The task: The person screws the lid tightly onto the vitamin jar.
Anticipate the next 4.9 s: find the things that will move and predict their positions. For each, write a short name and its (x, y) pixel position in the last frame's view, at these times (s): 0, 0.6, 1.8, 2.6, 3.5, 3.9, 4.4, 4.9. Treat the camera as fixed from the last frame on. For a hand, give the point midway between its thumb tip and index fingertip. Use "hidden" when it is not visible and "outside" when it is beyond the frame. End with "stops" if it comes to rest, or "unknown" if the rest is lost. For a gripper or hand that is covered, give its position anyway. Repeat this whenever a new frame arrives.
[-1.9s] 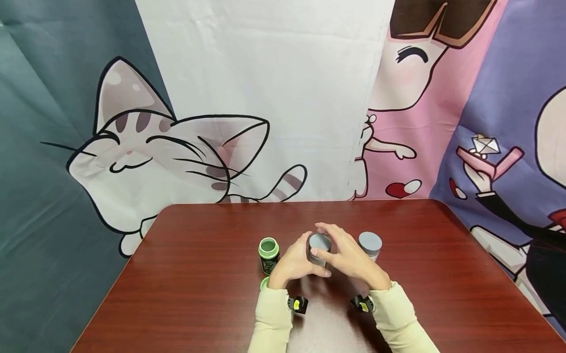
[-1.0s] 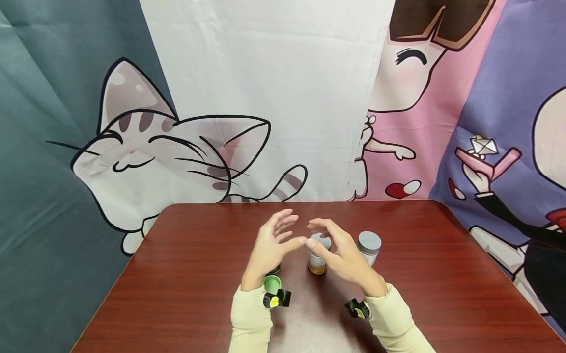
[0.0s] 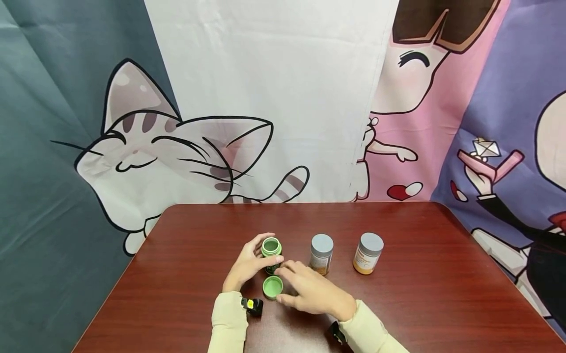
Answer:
green jar lid: (273, 287) (272, 290) (287, 287) (287, 268) (285, 260) (280, 256) (272, 245) (271, 242)
right hand: (275, 287) (267, 302) (283, 290) (284, 271) (280, 262) (272, 257) (264, 243) (264, 242)

